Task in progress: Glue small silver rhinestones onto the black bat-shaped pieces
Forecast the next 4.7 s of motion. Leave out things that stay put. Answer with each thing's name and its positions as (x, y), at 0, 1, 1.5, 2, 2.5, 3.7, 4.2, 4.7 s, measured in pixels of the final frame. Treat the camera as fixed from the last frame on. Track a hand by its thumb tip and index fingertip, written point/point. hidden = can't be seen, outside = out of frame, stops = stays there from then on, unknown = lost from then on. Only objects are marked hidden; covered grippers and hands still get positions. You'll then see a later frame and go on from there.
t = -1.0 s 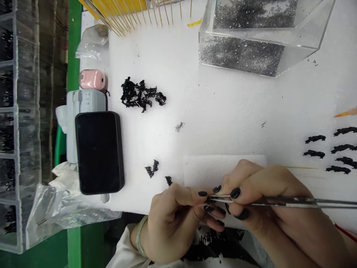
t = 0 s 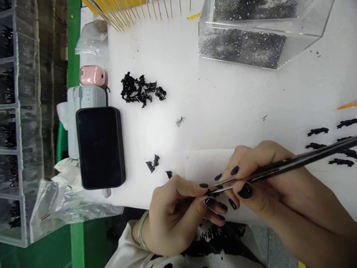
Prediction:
long black tweezers with yellow end: (293, 163) (299, 165) (299, 161) (303, 162) (316, 156) (300, 174) (303, 171) (299, 171)
left hand: (205, 201)/(206, 198) (205, 198)/(209, 195) (207, 197)/(207, 196) (207, 197)/(207, 198) (206, 196)/(204, 199) (211, 200)/(203, 200) (212, 201)/(207, 201) (213, 198)/(204, 198)
right hand: (231, 185)/(239, 192) (232, 183)/(237, 190) (232, 184)/(238, 188) (232, 183)/(235, 192) (233, 181)/(240, 191) (238, 181)/(237, 190) stops

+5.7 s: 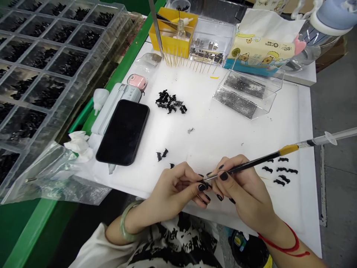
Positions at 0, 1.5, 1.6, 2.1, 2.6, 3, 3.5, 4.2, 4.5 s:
long black tweezers with yellow end: (251, 164) (252, 172) (252, 172) (253, 171) (259, 166) (295, 194) outside (303, 183) outside
black bat-shaped piece: (204, 183) (203, 189) (202, 189) (203, 190) (201, 187) (200, 185) (199, 206) (284, 173) hidden
left hand: (208, 183)/(198, 186) (199, 187)/(197, 184) (199, 186)/(197, 184) (199, 188)/(199, 185) (200, 188)/(201, 182) (199, 187)/(200, 182) (188, 227)/(197, 191) (167, 169)/(170, 162) (170, 167)/(176, 163)
right hand: (223, 169)/(221, 174) (220, 177)/(225, 177) (220, 177)/(225, 177) (220, 177)/(224, 176) (238, 169)/(238, 170) (258, 178)/(243, 188) (211, 218)/(194, 236) (294, 176)/(296, 171) outside/(315, 187)

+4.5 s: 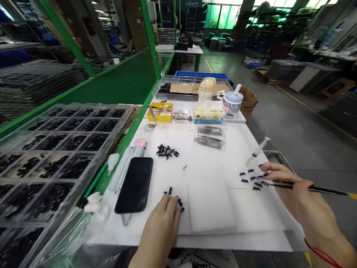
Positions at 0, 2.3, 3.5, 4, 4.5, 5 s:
long black tweezers with yellow end: (310, 188) hidden (229, 180) stops
black bat-shaped piece: (180, 203) (200, 211) (193, 196) stops
left hand: (176, 204)/(180, 200) (201, 224)/(206, 209) (197, 204)/(195, 194) stops

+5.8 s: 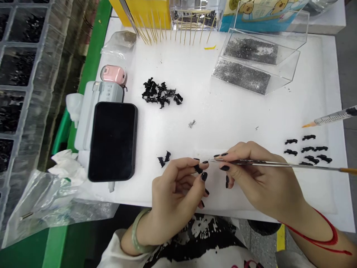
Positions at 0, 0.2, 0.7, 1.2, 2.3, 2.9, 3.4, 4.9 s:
long black tweezers with yellow end: (284, 165) (284, 166) (285, 173) (277, 182) (279, 164) (282, 143) (282, 142) (282, 157)
black bat-shaped piece: (198, 169) (199, 169) (197, 170) (198, 169) (195, 168) (200, 169) (201, 170) (203, 174)
left hand: (201, 173)/(197, 165) (201, 174)/(197, 165) (201, 176)/(196, 167) (202, 176)/(197, 166) (199, 174)/(196, 166) (201, 173)/(201, 163) (201, 175)/(202, 166) (201, 180)/(201, 173)
right hand: (225, 160)/(222, 164) (225, 160)/(221, 165) (226, 162)/(223, 168) (226, 163)/(221, 173) (227, 164)/(226, 172) (223, 161)/(226, 166) (227, 161)/(229, 166) (220, 169)/(228, 178)

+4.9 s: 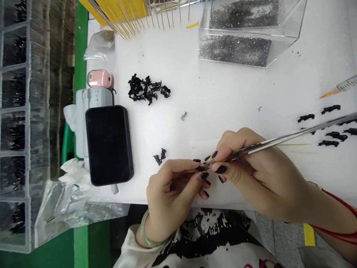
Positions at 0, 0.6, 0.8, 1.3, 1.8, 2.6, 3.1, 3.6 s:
long black tweezers with yellow end: (287, 138) (287, 134) (287, 128) (287, 121) (286, 122) (286, 123) stops
right hand: (215, 161)/(223, 170) (216, 161)/(224, 169) (216, 159)/(223, 168) (214, 161)/(221, 163) (215, 160)/(221, 163) (216, 159)/(220, 165) (214, 159)/(220, 165) (219, 158)/(223, 165)

